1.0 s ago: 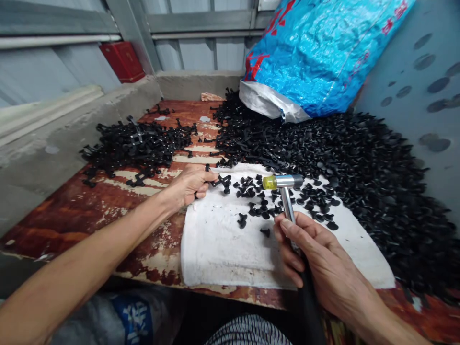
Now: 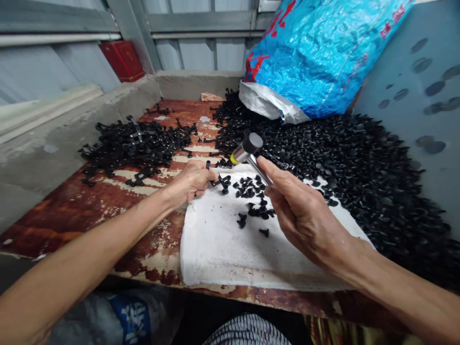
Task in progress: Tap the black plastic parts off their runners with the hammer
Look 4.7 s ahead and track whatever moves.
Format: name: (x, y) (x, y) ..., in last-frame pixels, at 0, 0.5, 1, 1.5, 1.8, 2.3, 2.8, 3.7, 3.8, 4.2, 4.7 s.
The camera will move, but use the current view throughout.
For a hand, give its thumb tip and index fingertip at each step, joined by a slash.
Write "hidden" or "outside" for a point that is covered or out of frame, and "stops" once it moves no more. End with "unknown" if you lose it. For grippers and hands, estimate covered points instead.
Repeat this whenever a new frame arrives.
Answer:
yellow-tipped hammer: (270, 184) (246, 182) (311, 209) (324, 228) (320, 231) (323, 233) (328, 231) (274, 219) (273, 221) (273, 227) (301, 243)
black plastic runner: (211, 180) (211, 180) (116, 91) hidden hidden hidden hidden hidden hidden hidden hidden
black plastic runner: hidden hidden hidden hidden hidden (217, 150) (214, 156) (243, 228) (239, 231) (224, 239) (230, 241)
black plastic runner: hidden hidden hidden hidden hidden hidden (202, 172) (192, 198) stops
right hand: (270, 194)/(251, 161) (254, 195)/(235, 170) (299, 187)/(290, 170) (312, 206)/(304, 196) (311, 209)/(300, 200) (311, 212)/(302, 205) (307, 202)/(309, 205) (254, 203)/(255, 208) (253, 209)/(254, 213) (254, 220)/(252, 223) (282, 237)/(271, 235)

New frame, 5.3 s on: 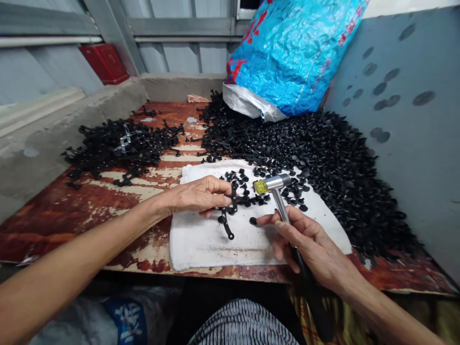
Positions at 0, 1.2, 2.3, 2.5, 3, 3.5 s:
black plastic runner: (225, 208) (225, 194) (218, 206) (218, 206) (218, 211) (216, 214)
left hand: (237, 207)/(222, 207) (235, 191)/(224, 193) (227, 201)/(218, 205) (229, 201)/(217, 205) (229, 207)/(214, 208) (228, 212)/(213, 214)
right hand: (271, 217)/(261, 222) (277, 214)/(271, 222) (276, 214)/(269, 222) (275, 216)/(271, 223) (275, 214)/(270, 223) (274, 214)/(267, 222)

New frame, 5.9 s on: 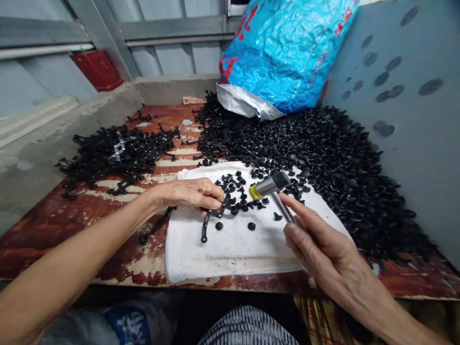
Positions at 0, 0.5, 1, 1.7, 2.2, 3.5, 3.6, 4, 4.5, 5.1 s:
yellow-tipped hammer: (293, 224) (291, 229) (290, 233) (281, 219) (282, 220) (252, 208) (263, 204) (279, 211) (267, 228) (259, 233)
black plastic runner: (212, 212) (213, 211) (213, 211) (211, 212) (214, 211) (215, 216) (216, 217) (211, 206) (197, 214) (199, 214)
left hand: (224, 213)/(210, 214) (226, 211)/(210, 213) (225, 213)/(210, 212) (223, 213)/(210, 214) (224, 212)/(210, 212) (227, 214)/(214, 215) (227, 215)/(215, 215) (218, 203)/(208, 203) (200, 215)/(192, 213) (201, 213)/(194, 215)

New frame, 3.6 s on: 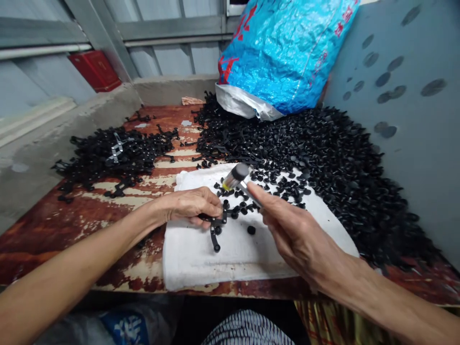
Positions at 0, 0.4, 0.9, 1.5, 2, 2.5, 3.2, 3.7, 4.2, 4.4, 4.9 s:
yellow-tipped hammer: (262, 207) (278, 215) (266, 232) (259, 238) (243, 240) (242, 246) (305, 255) (288, 272) (289, 280) (286, 287) (323, 280)
black plastic runner: (214, 220) (209, 209) (195, 218) (197, 218) (196, 216) (196, 217) (259, 238) (258, 272) (257, 276) (249, 277) (244, 259)
left hand: (226, 218)/(213, 219) (216, 207)/(206, 207) (198, 218)/(190, 217) (199, 217)/(192, 219) (201, 216)/(191, 219) (199, 217)/(191, 220) (239, 230)/(229, 228) (265, 242)/(249, 261) (272, 261)/(253, 258) (265, 246)/(250, 252) (255, 236)/(242, 246)
right hand: (269, 217)/(244, 189) (277, 219)/(261, 188) (265, 238)/(251, 209) (258, 244)/(243, 214) (266, 262)/(233, 227) (265, 265)/(234, 228) (276, 233)/(290, 235) (271, 256)/(276, 269) (273, 264)/(269, 276) (270, 275)/(264, 282) (311, 261)/(296, 261)

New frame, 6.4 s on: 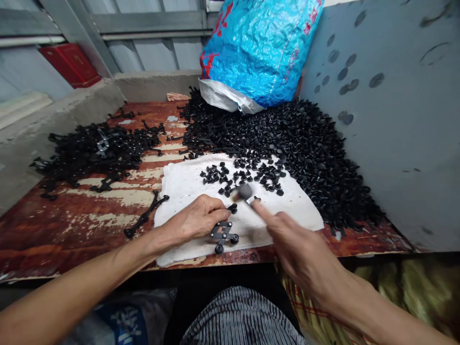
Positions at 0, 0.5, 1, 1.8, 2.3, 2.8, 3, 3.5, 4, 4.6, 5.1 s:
yellow-tipped hammer: (268, 220) (265, 223) (261, 218) (255, 209) (265, 211) (267, 215) (266, 215) (266, 214) (248, 196) (241, 197) (251, 193)
black plastic runner: (147, 214) (147, 214) (147, 214) (212, 218) (199, 203) (198, 201) (198, 201) (198, 201) (198, 201) (199, 203) (218, 207)
left hand: (231, 215)/(219, 227) (228, 219)/(218, 233) (126, 189)/(126, 184) (223, 222)/(220, 213) (211, 193)/(204, 197) (210, 192)/(202, 194) (210, 192)/(203, 196) (210, 192)/(204, 197) (208, 195)/(203, 196) (207, 197)/(204, 197) (224, 202)/(214, 213)
right hand: (281, 232)/(258, 196) (274, 236)/(254, 208) unknown

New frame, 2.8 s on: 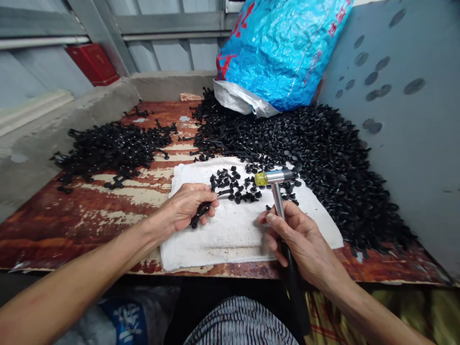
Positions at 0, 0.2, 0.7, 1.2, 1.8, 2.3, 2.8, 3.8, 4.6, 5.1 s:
yellow-tipped hammer: (283, 227) (282, 227) (282, 226) (263, 205) (254, 205) (266, 202) (287, 219) (290, 223) (287, 198) (278, 199)
black plastic runner: (207, 204) (207, 205) (207, 204) (207, 204) (208, 206) (228, 212) (228, 204) stops
left hand: (221, 197)/(213, 199) (221, 197)/(214, 201) (221, 197)/(215, 201) (218, 199)/(214, 200) (218, 201)/(214, 201) (236, 209)/(225, 220) (234, 199)/(224, 208) (236, 201)/(224, 209) stops
right hand: (265, 211)/(267, 219) (265, 211)/(267, 220) (265, 211)/(267, 222) (270, 214)/(248, 183) (264, 215)/(242, 190) (247, 192)/(252, 198) (274, 205)/(274, 212) (277, 208)/(276, 215) (281, 204)/(261, 171) (275, 211)/(254, 183)

